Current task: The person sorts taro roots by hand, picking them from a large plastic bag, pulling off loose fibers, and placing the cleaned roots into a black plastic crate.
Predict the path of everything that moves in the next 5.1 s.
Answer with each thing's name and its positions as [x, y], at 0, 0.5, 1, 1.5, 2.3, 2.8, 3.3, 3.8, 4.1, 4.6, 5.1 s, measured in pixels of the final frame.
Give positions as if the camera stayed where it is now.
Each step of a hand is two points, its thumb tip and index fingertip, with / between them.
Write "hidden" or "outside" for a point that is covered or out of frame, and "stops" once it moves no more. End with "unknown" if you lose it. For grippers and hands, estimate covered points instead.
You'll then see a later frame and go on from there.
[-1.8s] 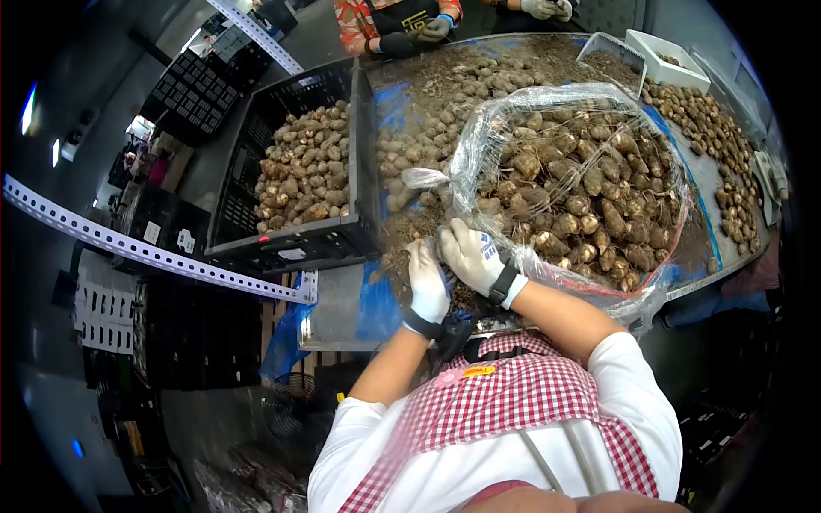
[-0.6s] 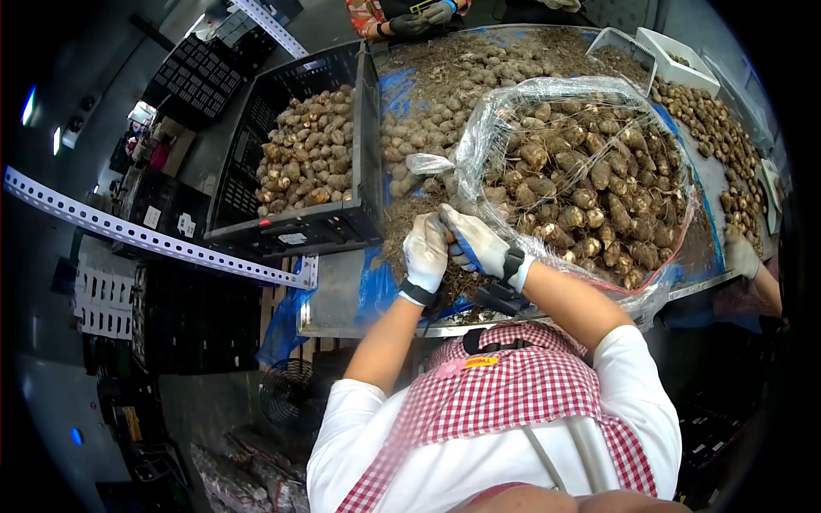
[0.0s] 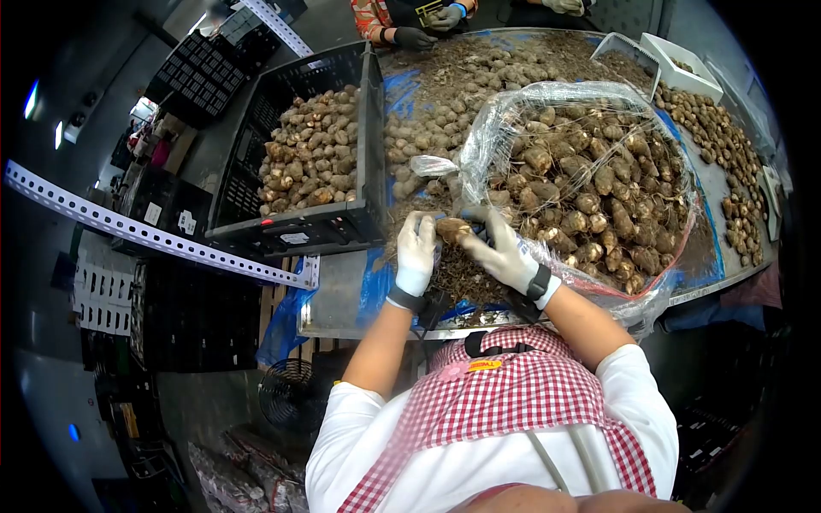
large clear plastic bag of taro: [581, 195] [581, 195] [581, 195] [581, 195] [581, 195] [581, 195] [601, 193] [621, 174] [634, 171] [621, 160] [634, 184]
oblong brown taro root: [453, 230] [451, 235] [449, 240] [451, 253] [437, 270] [525, 255] [647, 196] [702, 165] stops
left hand: [430, 216]/[434, 219] [440, 223]/[438, 226] [431, 225]/[433, 221] [465, 263]/[442, 216] [419, 260]/[436, 248] [463, 241]/[464, 236] [511, 261]/[521, 234] [558, 199]/[556, 197] [611, 131]/[611, 129] [587, 109]/[584, 104] [541, 215]/[543, 214]
right hand: [465, 238]/[471, 213] [452, 236]/[461, 229] [456, 230]/[452, 230] [456, 234]/[463, 230] [471, 215]/[472, 209] [525, 262]/[528, 250] [716, 208]/[709, 222] [691, 218]/[684, 198] [658, 237]/[660, 221] [664, 192]/[662, 186] [624, 286]/[625, 273]

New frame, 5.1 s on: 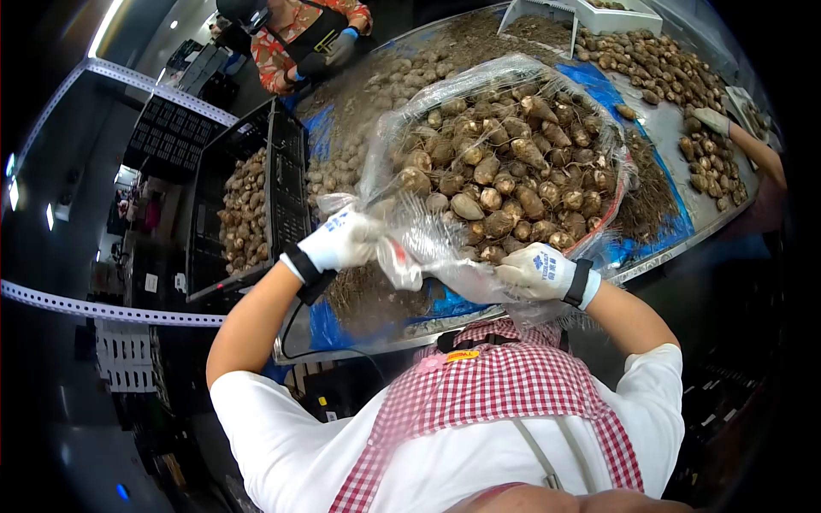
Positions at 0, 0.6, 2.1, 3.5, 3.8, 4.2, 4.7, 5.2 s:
large clear plastic bag of taro: [494, 180] [487, 195] [484, 188] stops
small brown taro root with pale tip: hidden hidden [391, 254] [337, 275] [340, 284] [331, 285] [328, 280] [336, 277]
left hand: [385, 246]/[389, 244] [390, 314]/[401, 295] [376, 257]/[401, 248] [322, 274]/[341, 275] [327, 280]/[341, 285] [315, 284]/[336, 279] [318, 278]/[337, 275] [348, 284]/[333, 267]
right hand: [507, 290]/[505, 276] [485, 299]/[479, 277] [385, 268]/[389, 240] [337, 275]/[351, 275] [343, 272]/[350, 267] [331, 279]/[336, 270] [329, 282]/[332, 264] [320, 286]/[327, 266]

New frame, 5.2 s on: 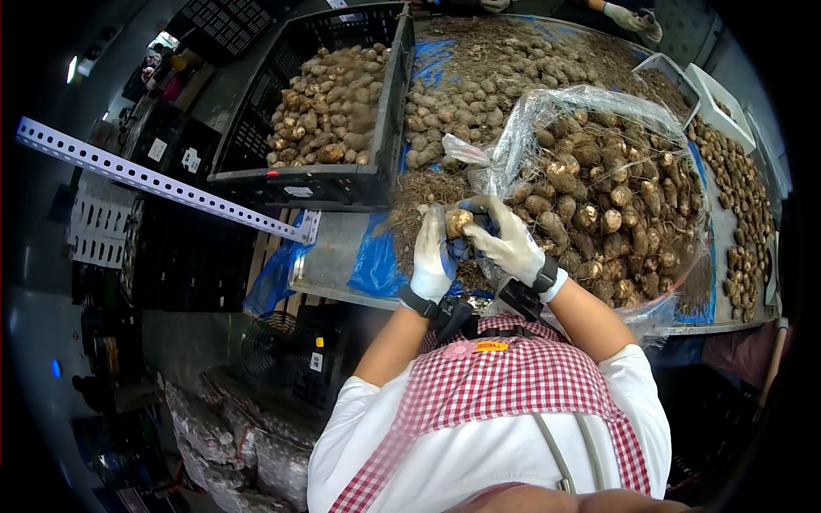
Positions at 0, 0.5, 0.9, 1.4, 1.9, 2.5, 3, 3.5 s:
plump hairy taro root: hidden hidden [567, 177] [564, 168] [477, 215] [452, 216] [450, 225] [448, 192]
left hand: [451, 235]/[438, 208] [443, 208]/[471, 221] [396, 114]/[439, 109] [514, 180]/[527, 183] [462, 195]/[478, 198] [426, 197]/[446, 209] [435, 205]/[468, 222] [416, 184]/[447, 181]
right hand: [467, 230]/[469, 208] [479, 220]/[477, 208] [523, 240]/[522, 238] [557, 172]/[567, 154] [476, 231]/[482, 216] [462, 200]/[459, 214] [450, 238]/[457, 205] [464, 189]/[462, 178]

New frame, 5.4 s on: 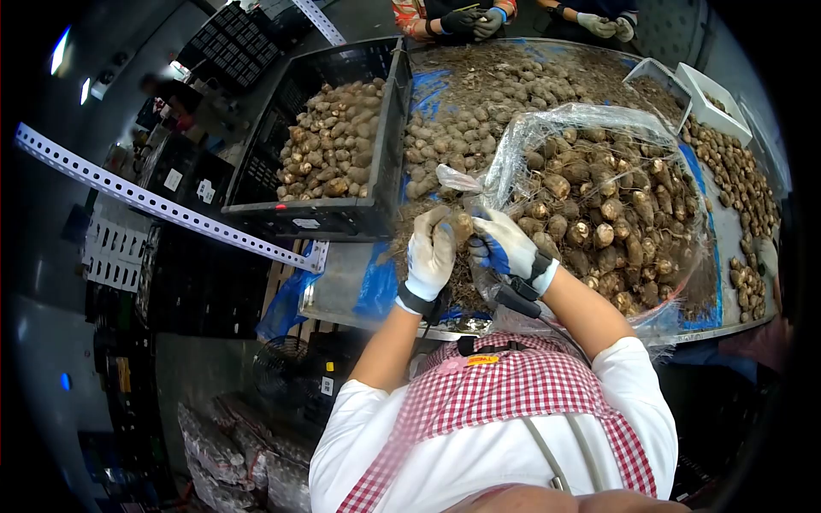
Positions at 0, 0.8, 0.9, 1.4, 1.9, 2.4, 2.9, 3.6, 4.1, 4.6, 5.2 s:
plump hairy taro root: [458, 227] [470, 232] [467, 223] [462, 221] [463, 233] [466, 223] [461, 223] [486, 240] [477, 234] [476, 231] [482, 225]
left hand: [449, 228]/[441, 209] [457, 226]/[459, 214] [449, 221]/[447, 204] [447, 221]/[440, 201] [457, 221]/[456, 218] [453, 219]/[453, 219] [445, 221]/[444, 212] [497, 253]/[482, 218] [455, 212]/[468, 209] [456, 222]/[465, 209] [475, 223]/[475, 215]
right hand: [472, 218]/[461, 221] [478, 218]/[466, 201] [478, 219]/[463, 201] [465, 221]/[456, 197] [465, 215]/[457, 208] [475, 208]/[458, 207] [477, 194]/[453, 198] [495, 217]/[490, 210] [478, 238]/[481, 220] [484, 207]/[489, 207] [477, 241]/[483, 217]

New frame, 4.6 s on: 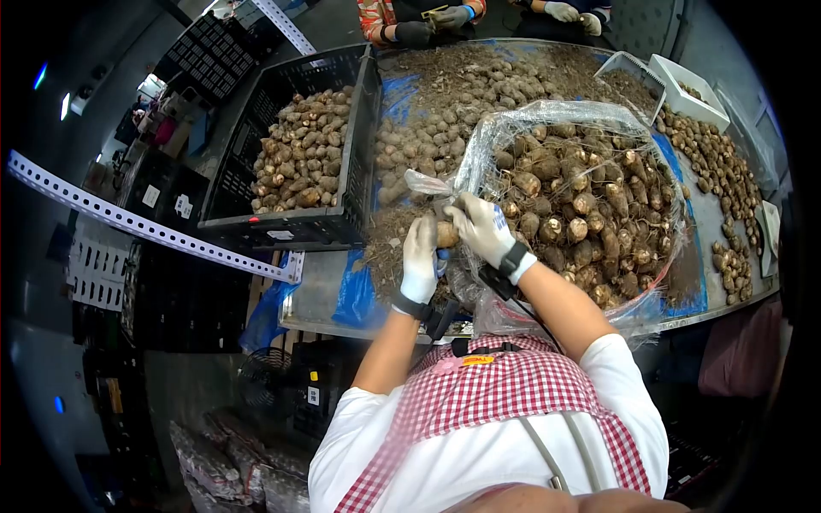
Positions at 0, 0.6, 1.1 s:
plump hairy taro root: [445, 233] [450, 228] [525, 247]
left hand: [423, 226]/[433, 213] [444, 226]/[443, 218] [464, 205]/[460, 205]
right hand: [452, 210]/[458, 209] [446, 243]/[451, 219] [534, 259]/[537, 225]

